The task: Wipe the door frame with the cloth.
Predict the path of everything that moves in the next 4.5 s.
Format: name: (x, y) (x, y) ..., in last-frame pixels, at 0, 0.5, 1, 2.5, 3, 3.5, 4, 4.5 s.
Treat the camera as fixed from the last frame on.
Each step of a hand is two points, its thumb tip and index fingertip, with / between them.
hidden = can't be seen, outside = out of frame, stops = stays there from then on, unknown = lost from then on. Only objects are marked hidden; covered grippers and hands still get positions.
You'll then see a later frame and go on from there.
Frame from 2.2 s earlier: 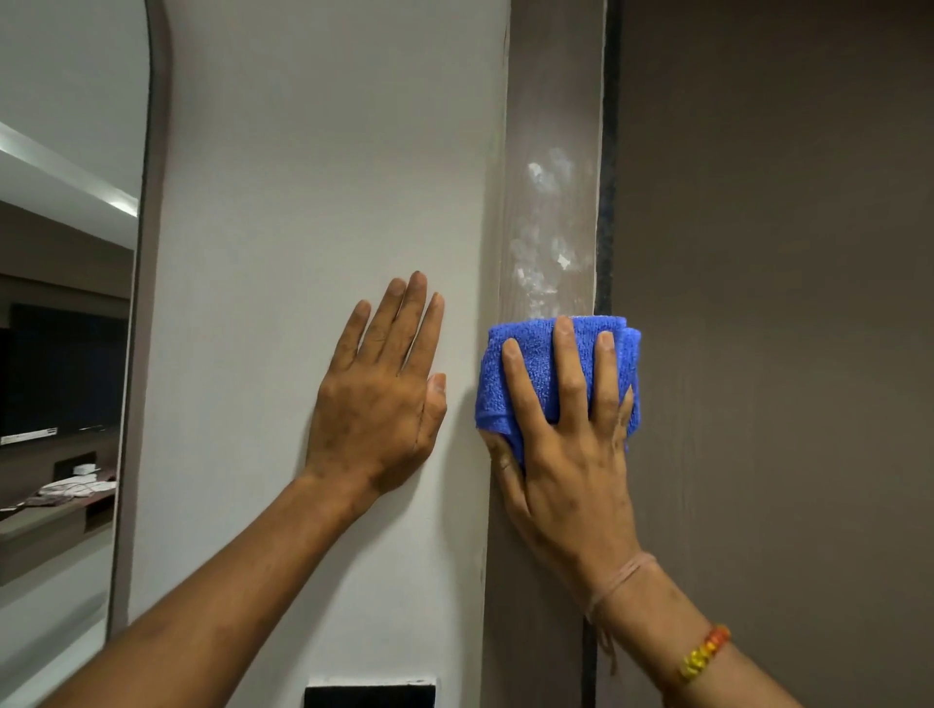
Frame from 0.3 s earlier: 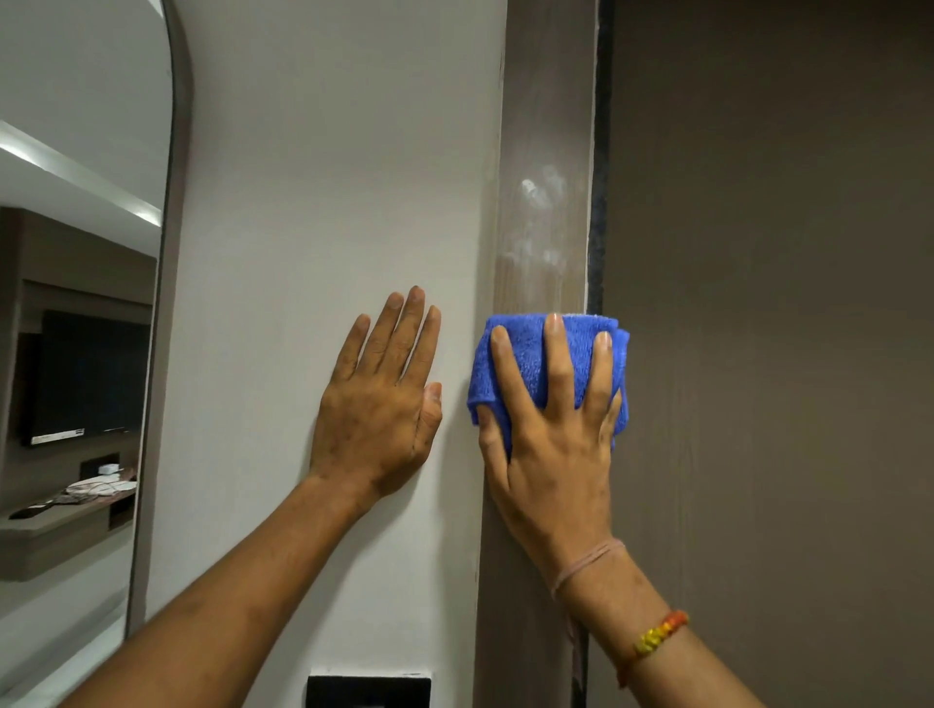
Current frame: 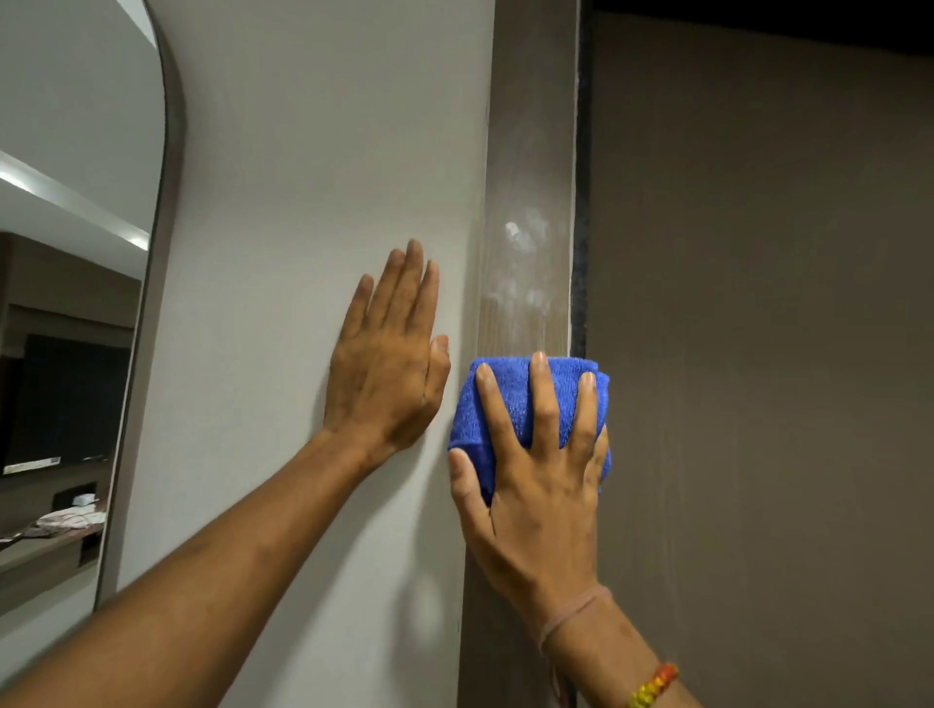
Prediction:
blue cloth: (531, 423) (538, 311) (540, 275) (538, 253) (539, 260) (535, 267) (556, 489) outside
left hand: (439, 335)/(425, 258) (441, 341)/(425, 274) (447, 324)/(431, 250) (445, 325)/(430, 254) (442, 328)/(429, 257) (440, 331)/(427, 261) (438, 374)/(430, 314) outside
right hand: (457, 443)/(487, 371) (467, 315)/(492, 250) (473, 285)/(496, 217) (473, 269)/(490, 195) (479, 283)/(496, 210) (473, 287)/(490, 210) (502, 532)/(508, 443) outside

